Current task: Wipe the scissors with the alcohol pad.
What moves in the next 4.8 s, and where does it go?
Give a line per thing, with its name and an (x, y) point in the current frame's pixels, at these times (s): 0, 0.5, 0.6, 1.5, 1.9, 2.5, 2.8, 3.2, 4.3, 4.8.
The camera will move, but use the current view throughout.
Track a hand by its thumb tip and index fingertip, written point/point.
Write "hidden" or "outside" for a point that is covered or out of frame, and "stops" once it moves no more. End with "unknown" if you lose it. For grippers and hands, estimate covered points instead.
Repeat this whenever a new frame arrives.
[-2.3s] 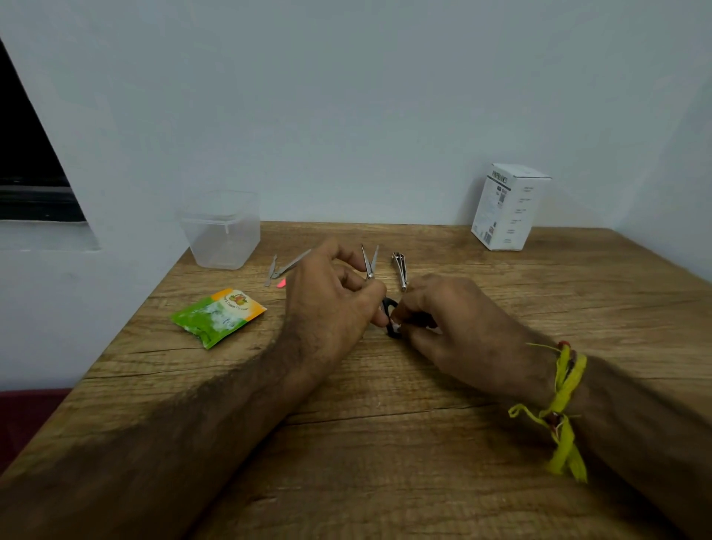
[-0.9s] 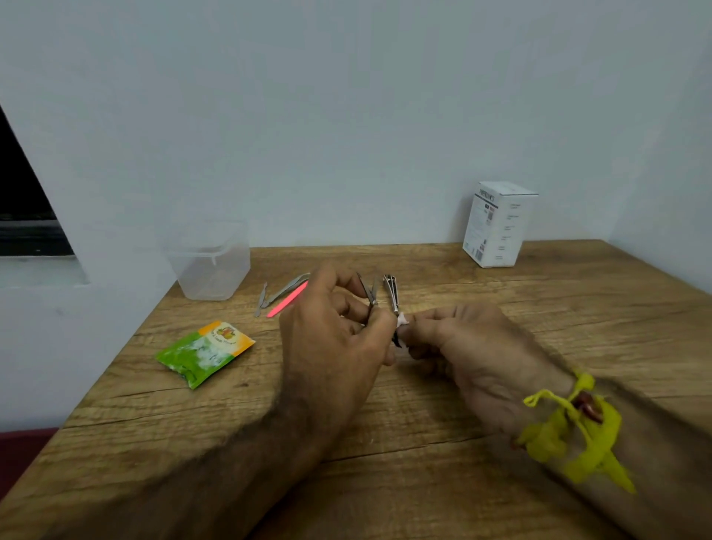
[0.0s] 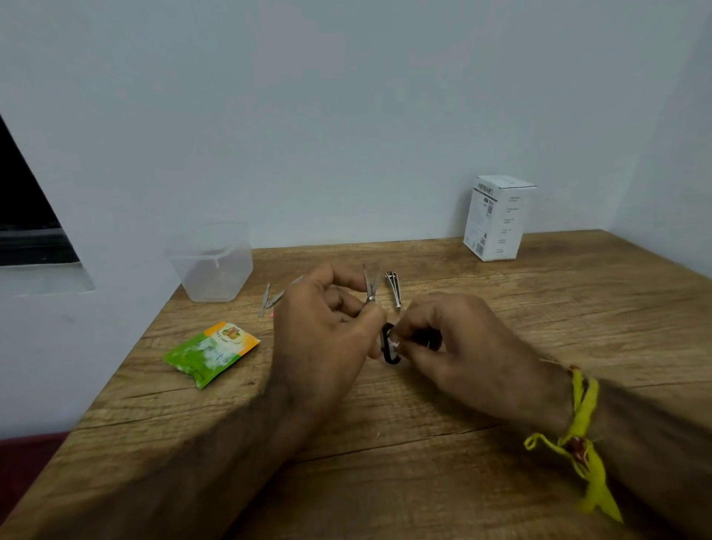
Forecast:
small black-handled scissors: (375, 313) (373, 350) (372, 347) (406, 350) (396, 330) (395, 329) (392, 328) stops
white alcohol pad: (393, 344) (377, 375) (378, 370) (388, 308) (399, 291) (385, 297) (382, 299) (385, 297) (387, 292) (383, 306)
left hand: (371, 308)/(367, 289) (364, 343)/(366, 330) (363, 336)/(361, 322) (415, 348)/(399, 327) (403, 322)/(394, 311) (408, 333)/(394, 310) (397, 337)/(389, 310) (401, 330)/(389, 308) (401, 330)/(387, 316) (398, 333)/(384, 312)
right hand: (399, 343)/(386, 345) (389, 366)/(373, 362) (392, 363)/(377, 363) (407, 305)/(395, 297) (415, 291)/(407, 282) (401, 300)/(393, 290) (397, 301)/(389, 291) (401, 298)/(395, 287) (404, 296)/(393, 283) (397, 306)/(388, 296)

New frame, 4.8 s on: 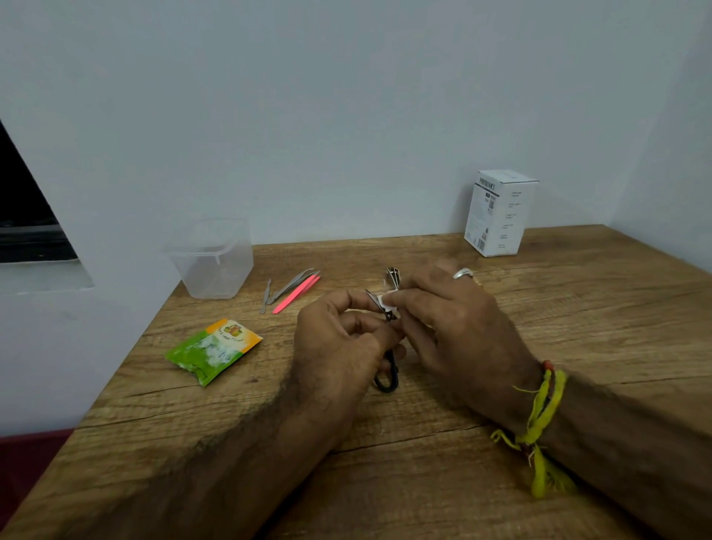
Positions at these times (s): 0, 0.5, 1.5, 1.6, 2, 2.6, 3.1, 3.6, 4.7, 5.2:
small black-handled scissors: (390, 327) (394, 327) (385, 324) (384, 322) stops
white alcohol pad: (386, 302) (390, 308) (381, 320) (381, 320) (384, 325) (385, 331) (393, 322) (378, 346) (380, 368) (395, 369)
left hand: (401, 329)/(387, 308) (404, 323)/(387, 306) (374, 293)/(383, 305) (373, 293)/(381, 306) (367, 297)/(376, 308) (367, 295)/(375, 309) (367, 292)/(375, 304) (369, 300)/(370, 304) stops
right hand: (400, 302)/(391, 292) (407, 307)/(392, 300) (401, 324)/(388, 313) (400, 322)/(389, 310) (395, 328)/(383, 321) (397, 334)/(385, 330) (405, 321)/(391, 316) (392, 350)/(384, 349) (394, 378)/(380, 380) (411, 381)/(402, 390)

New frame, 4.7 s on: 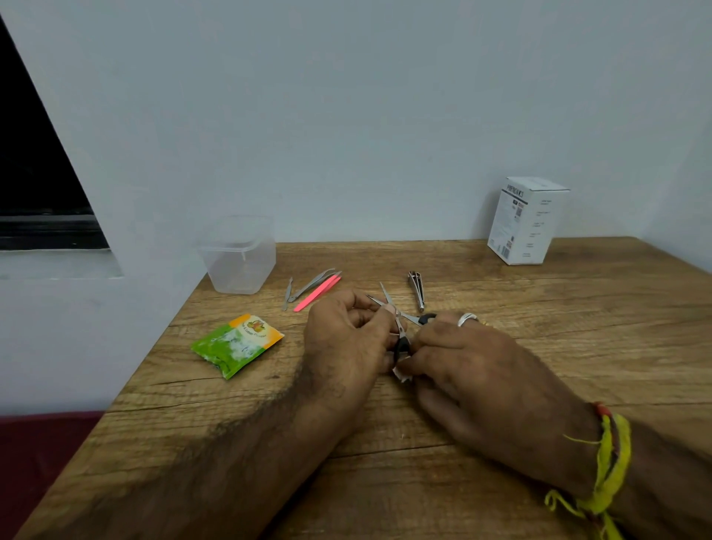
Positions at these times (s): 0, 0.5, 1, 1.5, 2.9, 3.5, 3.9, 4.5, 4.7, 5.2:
small black-handled scissors: (402, 323) (403, 324) (404, 324) (404, 325) (405, 317) (408, 321) (411, 321) (413, 327) stops
white alcohol pad: (402, 373) (417, 375) (410, 358) (402, 350) (417, 352) (416, 367) (410, 369) (416, 380) (421, 385) (428, 384)
left hand: (390, 305)/(389, 312) (390, 304)/(391, 312) (393, 308)/(393, 312) (393, 312)/(393, 314) (391, 306)/(386, 302) (398, 308)/(390, 302) (414, 325)/(393, 295) (416, 330)/(405, 299) stops
right hand: (416, 384)/(401, 385) (434, 388)/(423, 397) (427, 368)/(413, 370) (413, 357)/(401, 352) (414, 354)/(407, 361) (407, 363)/(406, 375) (404, 364)/(402, 372) (418, 376)/(408, 381) (428, 378)/(410, 391) (435, 369)/(416, 387)

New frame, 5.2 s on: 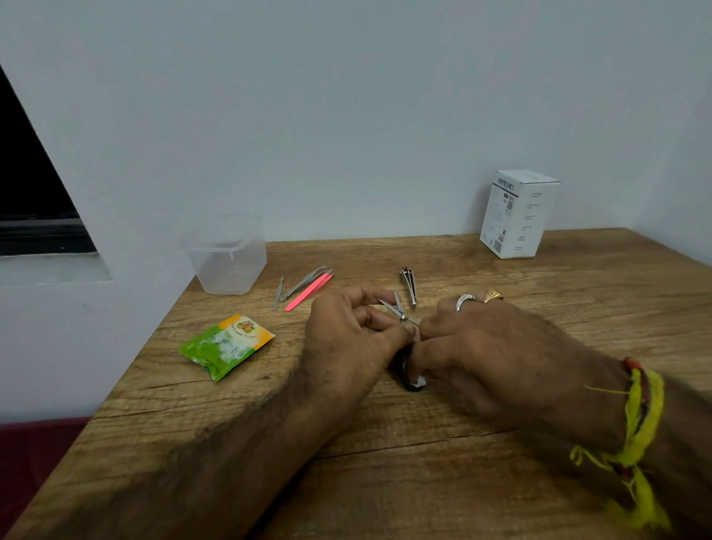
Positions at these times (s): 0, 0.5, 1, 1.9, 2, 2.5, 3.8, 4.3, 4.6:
small black-handled scissors: (407, 327) (407, 328) (406, 325) (399, 321) (401, 320) (399, 317) (393, 315) (397, 321) (397, 319)
white alcohol pad: (419, 381) (414, 369) (414, 371) (406, 356) (406, 350) (437, 291) (423, 303) (410, 322) (407, 321)
left hand: (411, 330)/(399, 299) (407, 333)/(400, 302) (407, 329)/(396, 299) (403, 320)/(387, 292) (402, 322)/(388, 292) (399, 308)/(399, 304) (390, 300)/(395, 299) (393, 306)/(402, 307) (394, 305)/(403, 306)
right hand: (426, 365)/(408, 385) (434, 368)/(414, 380) (413, 359)/(399, 362) (399, 356)/(406, 369) (396, 355)/(403, 367) (438, 298)/(435, 294) (432, 312)/(423, 304) (416, 336)/(405, 326) (412, 331)/(402, 321)

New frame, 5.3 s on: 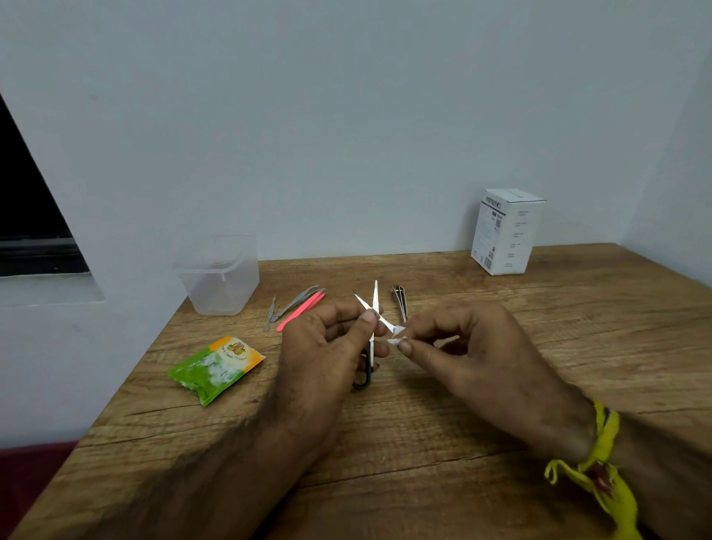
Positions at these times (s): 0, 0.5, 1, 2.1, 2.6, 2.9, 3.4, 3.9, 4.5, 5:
small black-handled scissors: (377, 328) (378, 319) (377, 324) (410, 354) (407, 352) (405, 351) (403, 351) (403, 349) (392, 344) (392, 346)
white alcohol pad: (396, 335) (392, 330) (414, 307) (405, 309) (402, 312) (402, 313) (401, 318) (399, 324) (385, 347) (389, 345)
left hand: (374, 315)/(382, 316) (391, 302)/(389, 320) (381, 306)/(402, 324) (414, 346)/(409, 338) (410, 346)/(408, 341) (409, 345)/(407, 340) (406, 344)/(401, 336) (406, 342)/(403, 319) (376, 314)/(397, 314) (371, 315)/(389, 318)
right hand: (400, 345)/(392, 341) (395, 346)/(390, 339) (420, 312)/(413, 302) (422, 319)/(413, 308) (416, 326)/(408, 312) (416, 326)/(407, 314) (415, 330)/(405, 321) (418, 333)/(405, 328) (404, 355)/(391, 349) (407, 359)/(394, 353)

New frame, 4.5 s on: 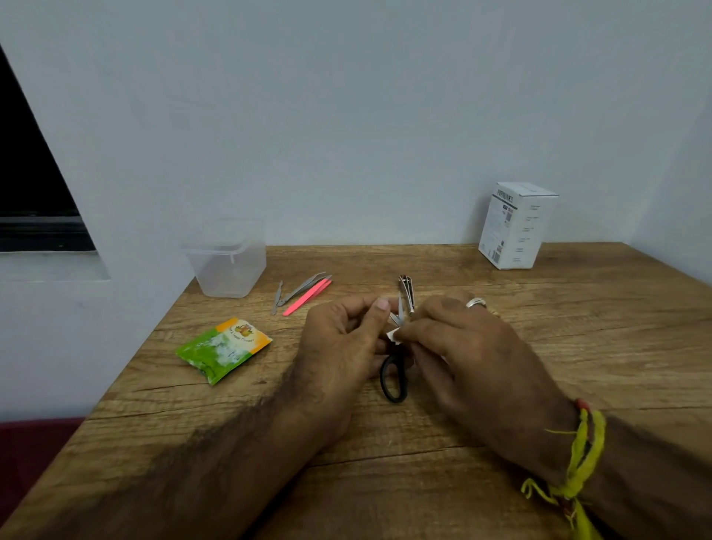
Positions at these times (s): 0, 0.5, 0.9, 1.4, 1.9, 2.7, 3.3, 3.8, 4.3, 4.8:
white alcohol pad: (394, 334) (398, 333) (398, 338) (394, 347) (385, 362) (381, 385) (397, 386) (397, 374) (399, 358) (416, 318)
left hand: (386, 301)/(407, 303) (381, 302)/(398, 306) (381, 303)/(397, 307) (377, 301)/(393, 307) (394, 312)/(395, 310) stops
right hand: (413, 343)/(400, 337) (416, 347)/(402, 341) (417, 349)/(402, 343) (408, 353)/(394, 351) (409, 365)/(390, 365) (394, 387)/(386, 389) (410, 396)/(399, 402) (408, 384)/(396, 384) (408, 366)/(398, 363) (429, 320)/(421, 318)

